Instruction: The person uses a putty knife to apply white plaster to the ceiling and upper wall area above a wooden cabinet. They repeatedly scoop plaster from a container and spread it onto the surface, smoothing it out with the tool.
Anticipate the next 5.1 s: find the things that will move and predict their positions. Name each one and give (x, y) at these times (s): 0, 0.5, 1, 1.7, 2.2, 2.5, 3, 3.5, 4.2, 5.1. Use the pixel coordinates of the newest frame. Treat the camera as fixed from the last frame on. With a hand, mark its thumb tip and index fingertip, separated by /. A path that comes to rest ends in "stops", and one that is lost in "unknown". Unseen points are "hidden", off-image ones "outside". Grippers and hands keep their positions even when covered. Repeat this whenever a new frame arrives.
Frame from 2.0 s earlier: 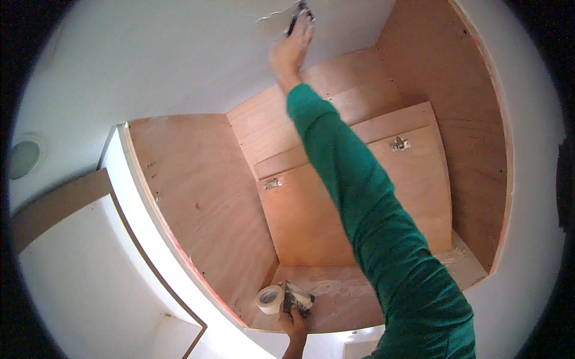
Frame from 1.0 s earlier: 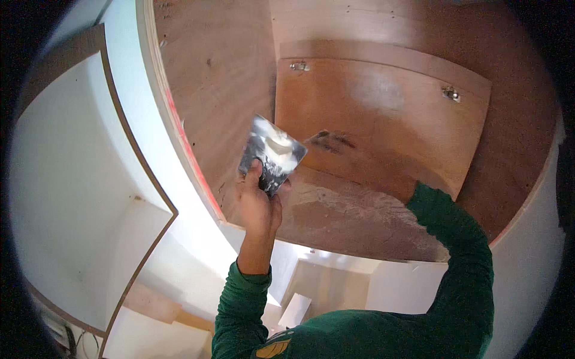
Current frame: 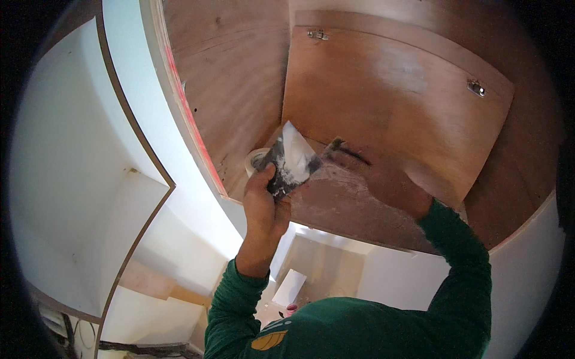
dark metal putty scraper: (346, 153) (361, 145) hidden hidden hidden hidden hidden hidden hidden outside
metal scraper heaped with plaster: (288, 161) (267, 135) (273, 179) (274, 184) (283, 183) (280, 187) (282, 185) (287, 185) (280, 185) (259, 156)
left hand: (268, 165)/(277, 153) (255, 140)/(264, 131) (266, 187)/(259, 174) (271, 190)/(263, 177) (277, 190)/(275, 178) (276, 193)/(269, 181) (280, 192)/(269, 178) (283, 192)/(277, 180) (276, 193)/(269, 180) (253, 158)/(257, 149)
right hand: (358, 171)/(334, 157) (375, 162)/(349, 151) unknown

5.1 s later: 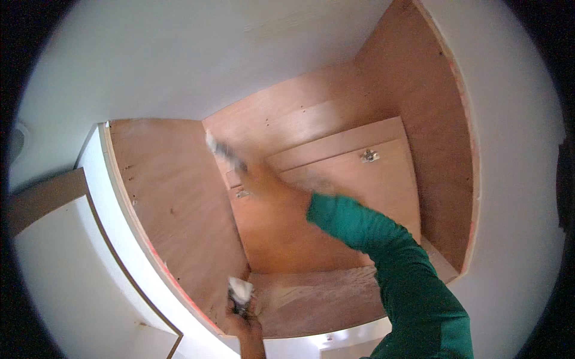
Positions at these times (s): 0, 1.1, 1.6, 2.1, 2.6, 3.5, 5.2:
dark metal putty scraper: (226, 153) (278, 260) (363, 49) (355, 16) (370, 28) (346, 35) (303, 23)
metal scraper heaped with plaster: (240, 296) (244, 266) (256, 309) (266, 304) (263, 309) stops
left hand: (235, 298)/(237, 291) (229, 278)/(231, 271) (249, 315)/(245, 308) (260, 309)/(255, 301) (258, 314)/(253, 306) stops
right hand: (235, 164)/(225, 149) (296, 274)/(273, 270) (359, 57)/(364, 49) (334, 17)/(352, 10) (364, 16)/(377, 12) (327, 48)/(345, 32) (289, 33)/(301, 13)

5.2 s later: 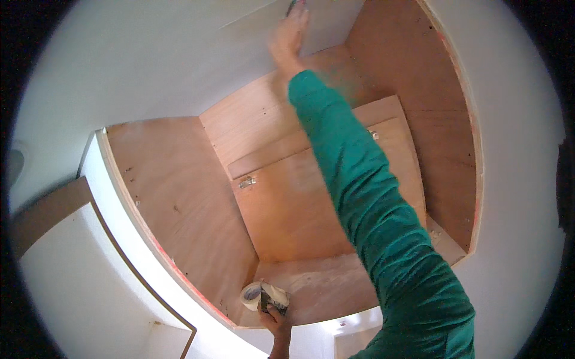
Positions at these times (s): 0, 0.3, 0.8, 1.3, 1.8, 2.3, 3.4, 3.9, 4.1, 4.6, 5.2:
dark metal putty scraper: (295, 7) (222, 46) (256, 235) (265, 227) (360, 32) hidden (271, 16) (324, 20) outside (239, 28) (372, 15)
metal scraper heaped with plaster: (273, 299) (268, 295) (238, 247) (236, 234) (271, 288) (278, 293) stops
left hand: (272, 302)/(266, 294) (263, 302)/(260, 293) (227, 256)/(233, 246) (225, 243)/(228, 236) (264, 293)/(257, 285) (272, 298)/(266, 290) stops
right hand: (282, 18)/outside (212, 64)/(228, 43) (283, 262)/(250, 253) (286, 244)/(264, 240) (361, 44)/(359, 33) outside (269, 28)/(271, 7) (315, 23)/(325, 12) outside (229, 42)/(247, 21) (362, 21)/(374, 11)

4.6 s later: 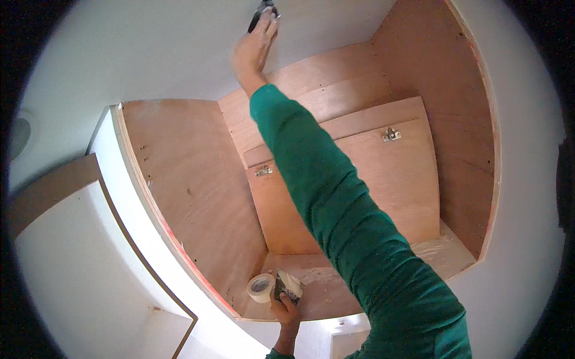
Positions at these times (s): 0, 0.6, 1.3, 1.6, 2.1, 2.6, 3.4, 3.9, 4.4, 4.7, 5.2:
dark metal putty scraper: (262, 16) (393, 15) (271, 28) (287, 38) (405, 1) (249, 32) (301, 252) (304, 282) (287, 279) (307, 276) (314, 242)
metal scraper heaped with plaster: (288, 288) (286, 287) (287, 287) (286, 288) (288, 285) (287, 284) (259, 275) (285, 294) (270, 295) (255, 292) (291, 287)
left hand: (283, 293)/(275, 285) (282, 292)/(274, 284) (283, 292)/(276, 284) (283, 293)/(276, 284) (282, 290)/(276, 281) (282, 292)/(275, 283) (248, 284)/(249, 275) (283, 314)/(279, 293) (261, 305)/(264, 294) (256, 307)/(245, 290) (279, 294)/(281, 283)
right hand: (251, 29)/(271, 10) (383, 21)/(394, 12) (261, 46)/(272, 24) (284, 55)/(289, 37) outside (246, 51)/(256, 28) (316, 259)/(296, 251) (303, 271)/(294, 278) (300, 295)/(279, 280) (311, 275)/(298, 270) (323, 254)/(312, 237)

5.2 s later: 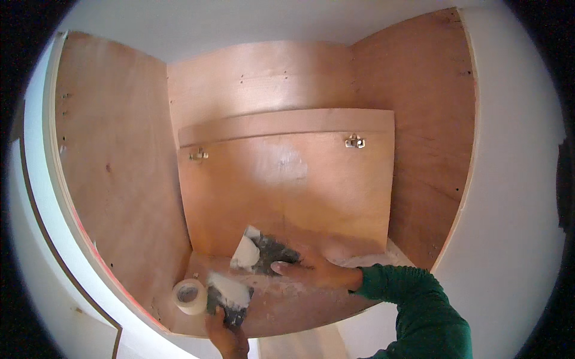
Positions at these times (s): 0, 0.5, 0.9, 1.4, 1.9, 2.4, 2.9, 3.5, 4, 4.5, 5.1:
dark metal putty scraper: (264, 253) (270, 243) (250, 280) (286, 168) (389, 36) (363, 14) (318, 9) (260, 11) (379, 25) (272, 8) (379, 25)
metal scraper heaped with plaster: (229, 299) (209, 273) (216, 296) (217, 292) (215, 297) (216, 300) (220, 297) (218, 298) (218, 300) (220, 295) (215, 301)
left hand: (216, 308)/(216, 293) (200, 285)/(200, 272) (213, 311)/(204, 294) (209, 297)/(206, 286) (210, 304)/(201, 293) (211, 308)/(199, 297) (216, 304)/(206, 293) (217, 308)/(205, 297) (214, 307)/(202, 296) (218, 305)/(207, 295) (213, 309)/(201, 298)
right hand: (276, 268)/(261, 246) (280, 251)/(268, 235) (255, 269)/(244, 271) (304, 166)/(288, 156) (380, 40)/(386, 38) (362, 4)/(377, 4) (371, 18)/(386, 15) (244, 25)/(266, 8) (376, 18)/(388, 15) (249, 18)/(277, 6) (367, 23)/(385, 21)

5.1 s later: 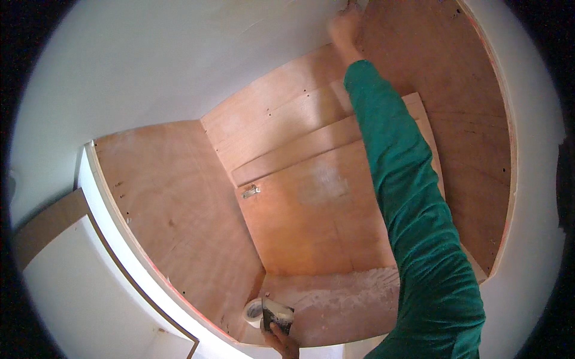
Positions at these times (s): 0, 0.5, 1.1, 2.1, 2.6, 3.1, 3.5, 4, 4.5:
dark metal putty scraper: (351, 6) (234, 60) (279, 274) (310, 271) (330, 245) (317, 266) (344, 93) outside (349, 7)
metal scraper heaped with plaster: (277, 317) (276, 315) (258, 280) (296, 300) (275, 269) (278, 272) (273, 315) (284, 310) (283, 314)
left hand: (272, 324)/(265, 315) (272, 323)/(266, 315) (245, 291)/(248, 279) (279, 305)/(287, 296) (259, 279)/(264, 272) (265, 280)/(270, 276) (265, 322)/(261, 314) (278, 317)/(273, 308) (276, 320)/(271, 312)
right hand: (338, 12)/outside (231, 74)/(239, 53) (286, 272)/(258, 267) (320, 281)/(305, 263) (341, 256)/(321, 237) (334, 272)/(310, 273) (345, 98)/(339, 93) outside (335, 11)/outside

